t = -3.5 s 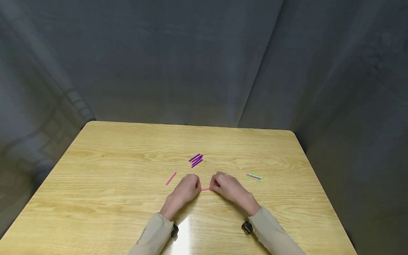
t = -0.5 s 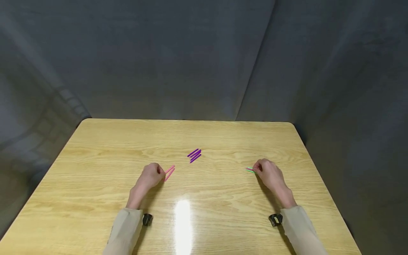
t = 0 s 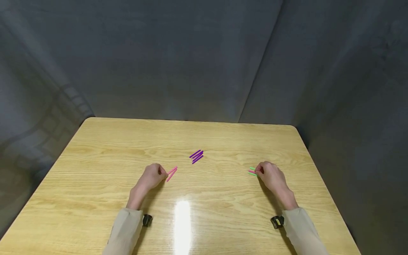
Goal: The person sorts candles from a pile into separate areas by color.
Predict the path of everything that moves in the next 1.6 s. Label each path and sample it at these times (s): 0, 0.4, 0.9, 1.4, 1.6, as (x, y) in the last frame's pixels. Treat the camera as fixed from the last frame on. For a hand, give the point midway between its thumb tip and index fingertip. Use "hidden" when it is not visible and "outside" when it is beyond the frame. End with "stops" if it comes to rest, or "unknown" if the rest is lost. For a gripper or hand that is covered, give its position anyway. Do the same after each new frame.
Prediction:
pink candle: (254, 172) (254, 173) (247, 177) (235, 185) (229, 187)
right hand: (260, 174) (260, 174) (251, 178) (238, 186) (233, 189)

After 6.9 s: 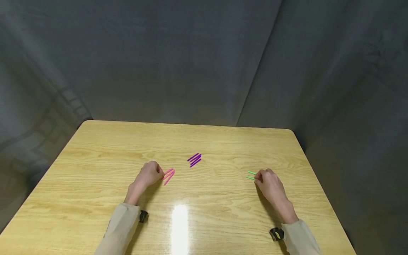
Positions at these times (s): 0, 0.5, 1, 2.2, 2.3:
green candle: (253, 179) (251, 181) (240, 178) (219, 177) (217, 177)
right hand: (260, 182) (260, 184) (250, 181) (226, 180) (225, 180)

